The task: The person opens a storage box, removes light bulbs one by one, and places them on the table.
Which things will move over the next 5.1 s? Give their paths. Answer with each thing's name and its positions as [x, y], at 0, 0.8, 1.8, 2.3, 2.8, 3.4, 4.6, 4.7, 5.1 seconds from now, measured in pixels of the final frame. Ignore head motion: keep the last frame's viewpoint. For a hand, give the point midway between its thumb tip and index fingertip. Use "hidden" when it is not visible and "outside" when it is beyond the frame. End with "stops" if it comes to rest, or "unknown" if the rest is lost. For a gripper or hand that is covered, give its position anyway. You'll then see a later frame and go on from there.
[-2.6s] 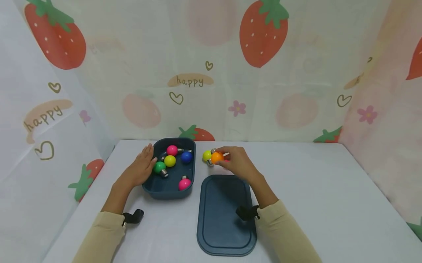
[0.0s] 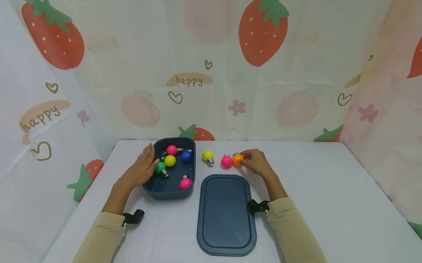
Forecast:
pink light bulb: [185, 183] [185, 183] [185, 183] [185, 183] [185, 183] [185, 183] [179, 182] [178, 181] [177, 174]
right hand: [235, 156] [237, 151] [224, 149] [205, 156] [186, 162] [177, 176] [178, 178] [177, 178] [176, 172]

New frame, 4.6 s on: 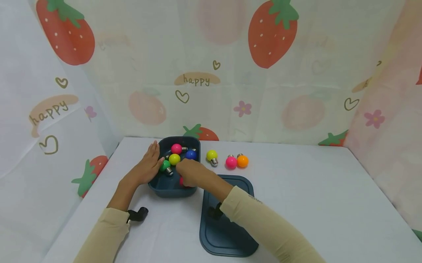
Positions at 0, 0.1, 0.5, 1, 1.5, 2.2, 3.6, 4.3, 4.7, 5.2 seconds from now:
pink light bulb: [183, 181] [181, 180] [182, 173] [191, 168] [203, 167] [229, 155] [255, 156] [251, 160] stops
right hand: [182, 177] [181, 177] [180, 171] [186, 166] [197, 165] [223, 153] [249, 152] stops

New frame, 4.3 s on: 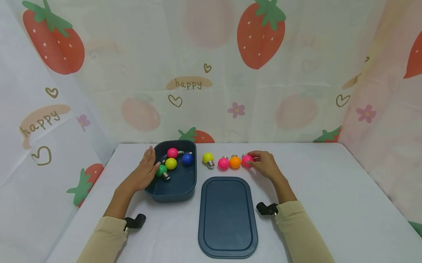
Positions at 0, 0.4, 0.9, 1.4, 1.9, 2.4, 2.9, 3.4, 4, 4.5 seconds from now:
right hand: [243, 156] [242, 156] [244, 154] [243, 149] [235, 147] [224, 152] [208, 158] [187, 160] [170, 165] [164, 166]

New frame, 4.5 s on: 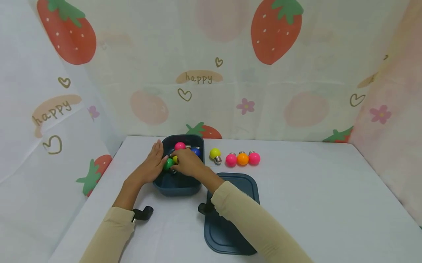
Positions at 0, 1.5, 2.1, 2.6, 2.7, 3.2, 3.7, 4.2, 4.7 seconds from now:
green light bulb: [169, 165] [171, 166] [177, 161] [184, 155] [187, 154] [198, 152] [210, 153] [226, 152] [238, 149]
right hand: [171, 160] [176, 163] [180, 157] [188, 152] [190, 151] [200, 149] [211, 151] [226, 151] [237, 149]

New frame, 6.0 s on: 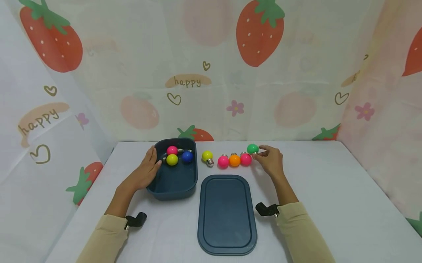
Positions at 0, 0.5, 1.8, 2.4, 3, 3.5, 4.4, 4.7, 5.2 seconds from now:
green light bulb: [253, 150] [254, 153] [256, 156] [257, 156] [261, 157] stops
right hand: [251, 149] [252, 152] [254, 153] [255, 152] [243, 148] [226, 153] [183, 151] [174, 152] [168, 156]

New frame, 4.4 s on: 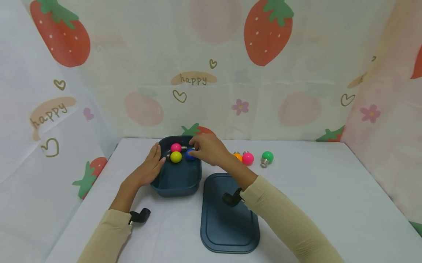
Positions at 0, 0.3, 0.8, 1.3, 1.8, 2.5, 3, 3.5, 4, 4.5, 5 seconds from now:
yellow light bulb: [175, 156] [175, 156] [175, 156] [173, 156] [172, 159] [174, 160] [177, 157] [184, 153] [192, 150] [200, 153] [214, 157]
right hand: [188, 148] [179, 148] [172, 152] [171, 155] [172, 156] [174, 157] [176, 155] [182, 152] [189, 150] [198, 151] [211, 155]

